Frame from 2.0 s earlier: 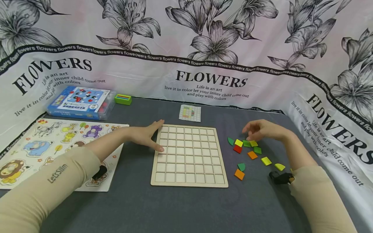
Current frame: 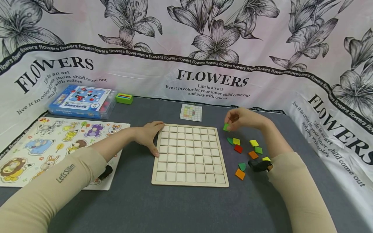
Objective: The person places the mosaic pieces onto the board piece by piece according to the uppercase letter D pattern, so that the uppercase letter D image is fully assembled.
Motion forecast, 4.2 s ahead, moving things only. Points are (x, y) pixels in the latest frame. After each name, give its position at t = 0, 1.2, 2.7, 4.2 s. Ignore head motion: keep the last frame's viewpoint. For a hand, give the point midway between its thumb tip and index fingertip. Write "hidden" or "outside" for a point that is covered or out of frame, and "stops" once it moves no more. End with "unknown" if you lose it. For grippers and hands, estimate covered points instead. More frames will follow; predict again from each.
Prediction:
light green square tile: (226, 127) (181, 124) (173, 134) (174, 134)
right hand: (228, 127) (184, 123) (176, 132) (254, 136)

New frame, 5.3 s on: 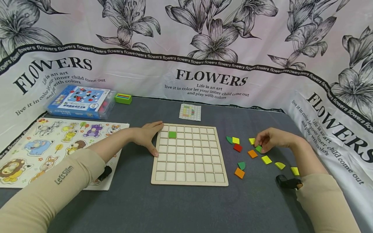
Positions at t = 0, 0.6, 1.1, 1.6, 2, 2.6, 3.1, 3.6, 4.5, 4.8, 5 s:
light green square tile: (259, 148) (258, 146) (235, 137) (211, 131) (196, 126) (182, 130) (181, 133) stops
right hand: (260, 149) (259, 146) (236, 137) (212, 132) (197, 125) (184, 128) (183, 131) (183, 132) (190, 121) (210, 115) (222, 114)

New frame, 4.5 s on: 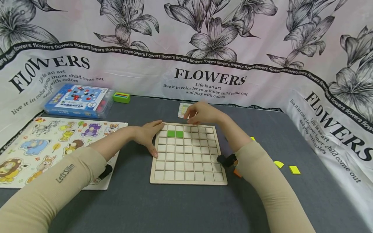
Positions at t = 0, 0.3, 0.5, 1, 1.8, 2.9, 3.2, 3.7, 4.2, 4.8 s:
yellow square tile: (253, 138) (253, 138) (253, 138) (253, 138) (253, 138) (250, 136) (245, 131) (221, 124) (204, 126) (189, 129)
right hand: (189, 121) (208, 115) (221, 113) (245, 122) (251, 137) (250, 137) (245, 130) (223, 122) (205, 123) (190, 126)

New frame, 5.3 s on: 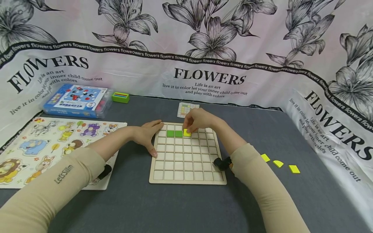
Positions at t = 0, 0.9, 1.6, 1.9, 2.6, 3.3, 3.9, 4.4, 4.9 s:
dark green quarter-circle tile: (228, 138) (228, 138) (228, 138) (228, 138) (228, 137) (226, 136) (218, 125) (209, 127) (201, 130)
right hand: (189, 131) (189, 133) (218, 125) (228, 131) (228, 138) (227, 136) (217, 128) (209, 127) (201, 129)

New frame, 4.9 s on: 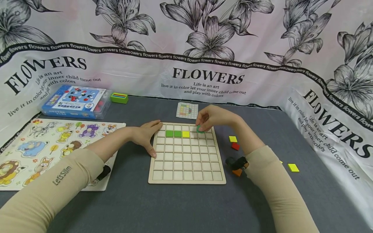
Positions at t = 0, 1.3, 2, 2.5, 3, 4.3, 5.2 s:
dark green quarter-circle tile: (200, 129) (194, 142) stops
red square tile: (235, 146) (235, 146) (235, 146) (235, 146) (235, 146) (236, 146) (229, 140)
right hand: (200, 128) (195, 140) (207, 131) (226, 132) (237, 140) (239, 147) (231, 140)

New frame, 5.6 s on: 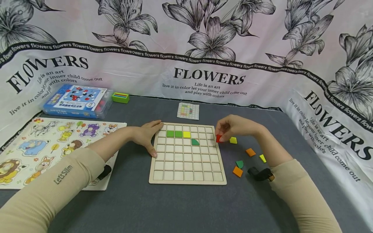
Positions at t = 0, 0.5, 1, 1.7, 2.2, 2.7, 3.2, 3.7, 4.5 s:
red square tile: (219, 138) (205, 141) (196, 143) (196, 149) stops
right hand: (221, 139) (207, 139) (197, 140) (198, 146) (198, 146) (203, 137) (223, 138) (234, 144) (241, 159)

